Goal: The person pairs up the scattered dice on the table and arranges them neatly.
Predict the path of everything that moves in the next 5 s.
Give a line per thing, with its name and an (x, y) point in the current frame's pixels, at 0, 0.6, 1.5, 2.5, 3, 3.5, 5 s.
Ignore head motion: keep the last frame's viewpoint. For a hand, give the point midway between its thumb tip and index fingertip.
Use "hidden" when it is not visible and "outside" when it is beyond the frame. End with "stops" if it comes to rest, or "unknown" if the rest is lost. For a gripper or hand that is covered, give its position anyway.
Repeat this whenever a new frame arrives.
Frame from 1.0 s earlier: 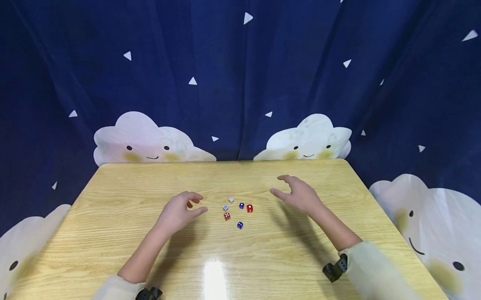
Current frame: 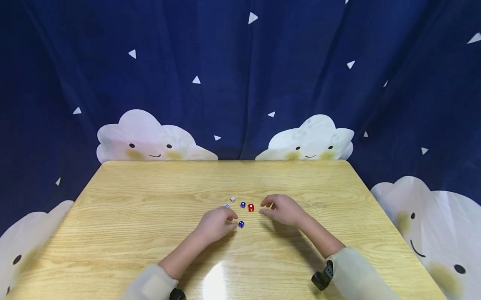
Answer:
blue die: (241, 224) (241, 224) (233, 227) stops
left hand: (239, 222) (242, 223) (235, 229) (232, 231) stops
right hand: (263, 208) (259, 214) (251, 219) (235, 228) (233, 230) (239, 221) (245, 205)

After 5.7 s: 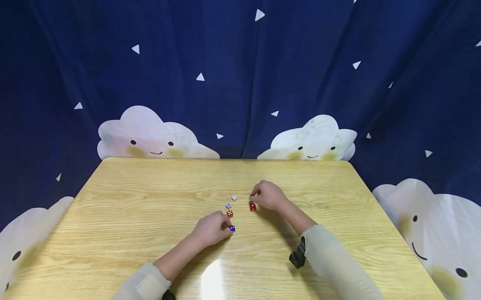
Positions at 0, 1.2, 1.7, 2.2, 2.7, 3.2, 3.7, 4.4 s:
blue die: (252, 197) (267, 200) (266, 208) (264, 213) (262, 216) (256, 220) (250, 224) (243, 227)
right hand: (253, 199) (269, 202) (268, 209) (266, 213) (263, 217) (259, 221) (252, 225) (245, 229)

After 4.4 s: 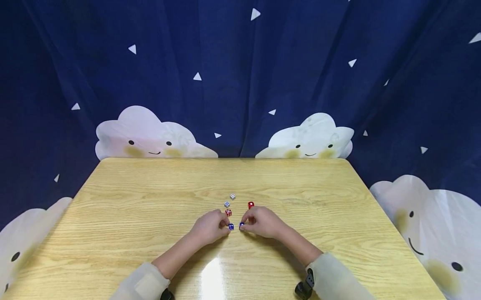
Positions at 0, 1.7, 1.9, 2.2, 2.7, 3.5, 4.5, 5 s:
left hand: (231, 229) (231, 230) (231, 230) (232, 227) (228, 214) (231, 215) (231, 220) (230, 221)

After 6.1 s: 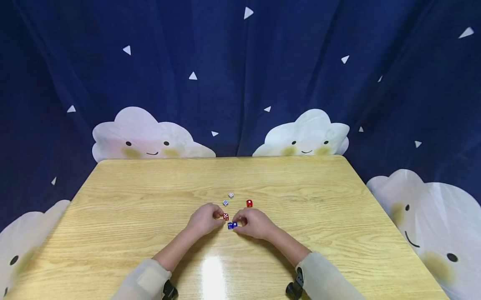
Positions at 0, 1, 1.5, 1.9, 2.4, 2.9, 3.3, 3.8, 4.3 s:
right hand: (235, 227) (253, 214) (258, 209) (256, 206) (252, 203) (252, 204) (253, 205) (251, 208) (251, 209)

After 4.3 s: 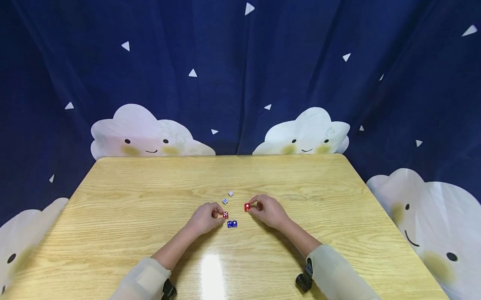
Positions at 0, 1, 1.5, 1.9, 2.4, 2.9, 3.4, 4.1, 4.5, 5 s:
red die: (247, 208) (242, 211) (239, 212) (235, 213) (232, 214) stops
right hand: (251, 208) (246, 212) (243, 213) (239, 214) (236, 215) stops

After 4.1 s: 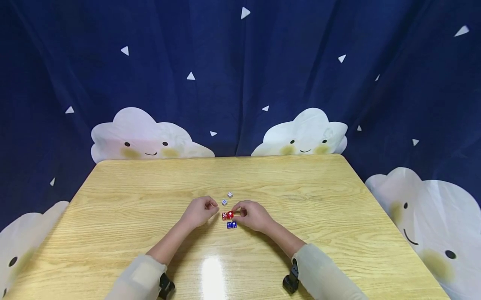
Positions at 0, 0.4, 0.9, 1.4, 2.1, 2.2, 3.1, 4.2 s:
white die with blue dots: (224, 203) (224, 203) (225, 202) (224, 203) (220, 204) (219, 203) (211, 202) (208, 203)
left hand: (220, 208) (224, 204) (226, 203) (226, 205) (223, 206) (222, 205) (213, 203) (210, 205)

